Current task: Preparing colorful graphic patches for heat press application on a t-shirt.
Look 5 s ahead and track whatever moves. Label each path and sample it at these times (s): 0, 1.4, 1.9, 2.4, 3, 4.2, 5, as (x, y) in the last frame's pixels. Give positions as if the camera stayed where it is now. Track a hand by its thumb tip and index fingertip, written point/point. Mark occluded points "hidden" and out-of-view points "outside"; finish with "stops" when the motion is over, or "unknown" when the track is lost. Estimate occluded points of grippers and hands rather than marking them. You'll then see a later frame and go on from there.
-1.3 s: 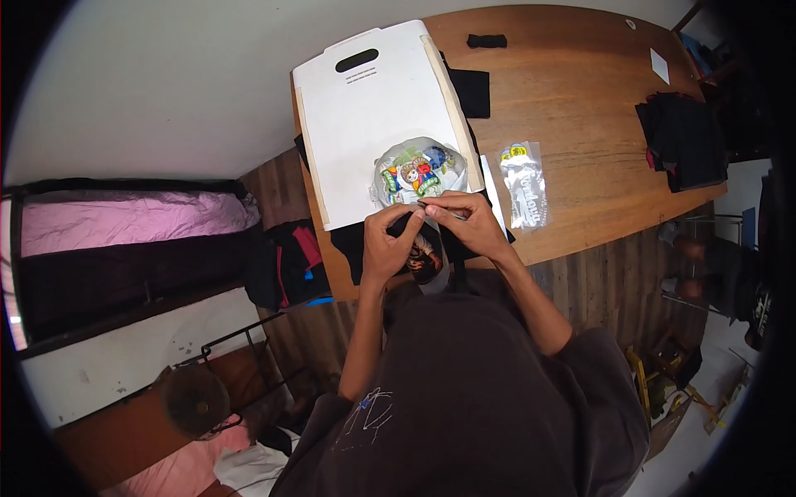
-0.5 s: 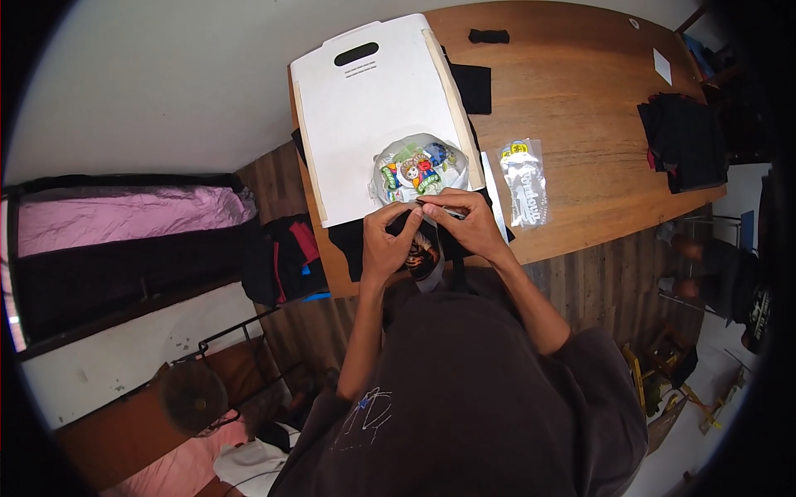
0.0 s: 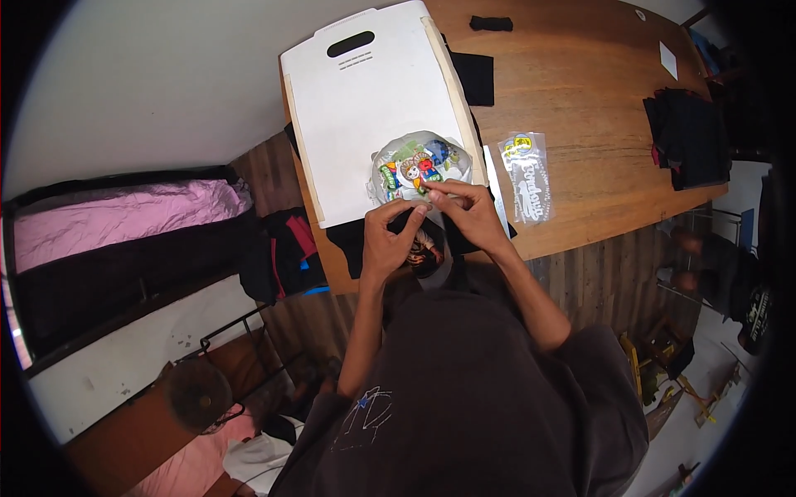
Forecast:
small black thread snips: (449, 195) (444, 210) (445, 212) (446, 201) (443, 205) (438, 205) (437, 190)
left hand: (420, 205)/(419, 203) (417, 209)/(417, 207) (418, 210)/(417, 212) (418, 209)/(419, 210) (418, 208)/(417, 209) (415, 208)/(415, 207) (405, 214)/(409, 213)
right hand: (426, 194)/(418, 182) (427, 207)/(417, 194) (428, 208)/(419, 197) (426, 197)/(418, 186) (424, 205)/(414, 192) (418, 201)/(411, 193) (441, 164)/(406, 185)

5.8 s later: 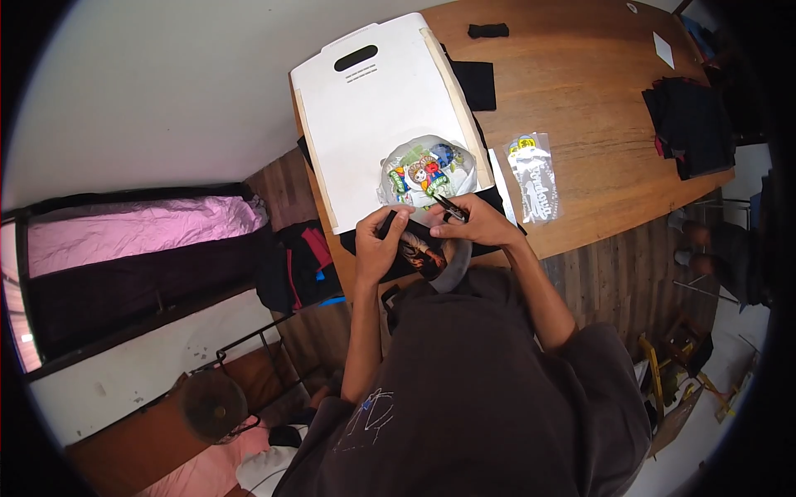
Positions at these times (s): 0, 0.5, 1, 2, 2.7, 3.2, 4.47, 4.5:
dark photo-print transfer film: (430, 252) (415, 223) (428, 195) (418, 192) (416, 174) (406, 168) (402, 180) (403, 180)
small black thread snips: (450, 207) (455, 193) (471, 177) (487, 205) (466, 175) (470, 174) (460, 181) (461, 179)
left hand: (402, 207)/(408, 205) (379, 206)/(368, 185) (366, 229)/(343, 209) (382, 217)/(361, 200) (382, 199)/(397, 190) (404, 195)/(405, 196) (413, 204)/(421, 194) (416, 210)/(426, 202)
right hand: (430, 227)/(426, 219) (428, 204)/(428, 201) (438, 183)/(433, 181) (444, 219)/(457, 180) (428, 189)/(447, 172) (429, 189)/(443, 175) (433, 181)/(434, 186) (434, 179)/(435, 181)

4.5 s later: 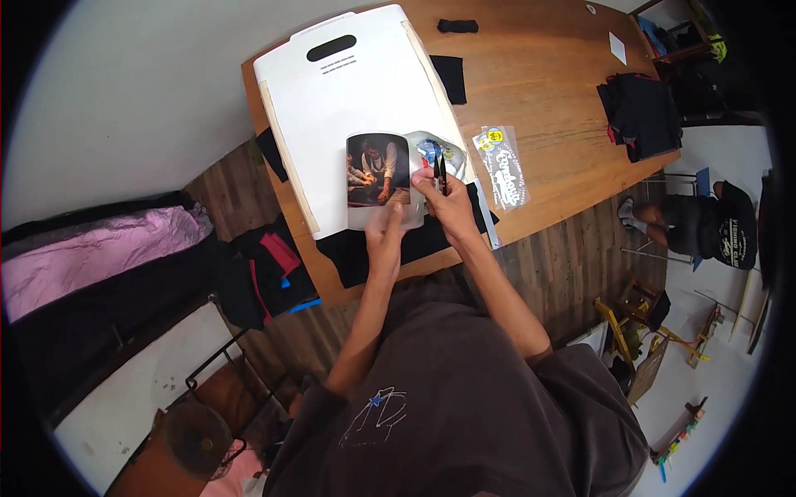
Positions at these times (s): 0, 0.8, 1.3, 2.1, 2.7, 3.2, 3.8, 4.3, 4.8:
dark photo-print transfer film: (378, 175) (432, 215) (435, 221) (436, 220) (436, 224) (440, 219) (436, 219) (436, 215) (434, 213)
small black thread snips: (440, 171) (463, 197) (457, 197) (458, 196) (456, 197) (465, 174) (455, 188) stops
left hand: (393, 205)/(400, 196) (417, 192)/(418, 187) (418, 193)/(417, 187) (418, 195)/(417, 188) (420, 196)/(416, 188) (421, 193)/(418, 187) (420, 192)/(417, 186) (417, 193)/(416, 186) (411, 189)/(412, 183)
right hand: (413, 172)/(413, 175) (437, 201)/(428, 193) (434, 201)/(425, 183) (435, 202)/(430, 186) (433, 203)/(428, 188) (440, 180)/(434, 166) (431, 198)/(425, 183) (433, 194)/(426, 177) (428, 199)/(424, 183)

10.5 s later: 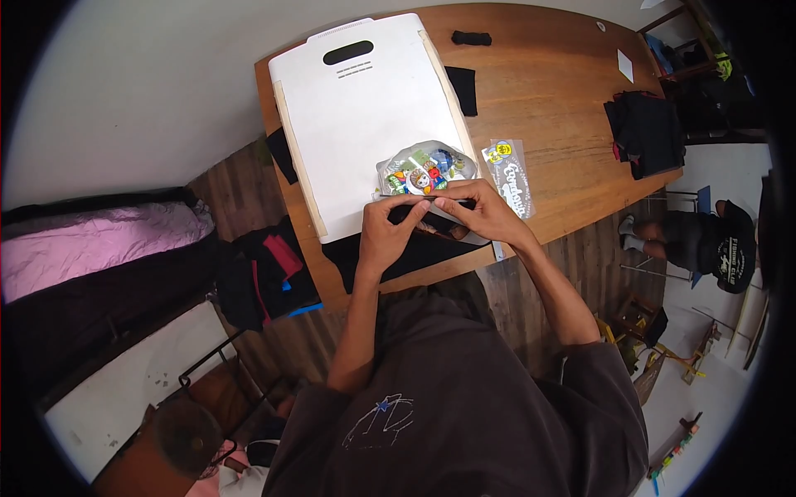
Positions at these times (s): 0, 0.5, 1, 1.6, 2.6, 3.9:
dark photo-print transfer film: (444, 225) (442, 226) (443, 228) (446, 228) (433, 259) (448, 245)
small black thread snips: (454, 201) (453, 201) (452, 202) (458, 185) (475, 179) (469, 223)
left hand: (424, 198)/(420, 195) (422, 199)/(419, 198) (423, 200)/(421, 200) (424, 200)/(423, 200) (414, 238)/(413, 234) (433, 223)/(433, 215)
right hand: (434, 199)/(424, 194) (431, 201)/(422, 196) (431, 203)/(424, 197) (435, 187)/(428, 178) (458, 161)/(452, 173) (446, 223)/(439, 213)

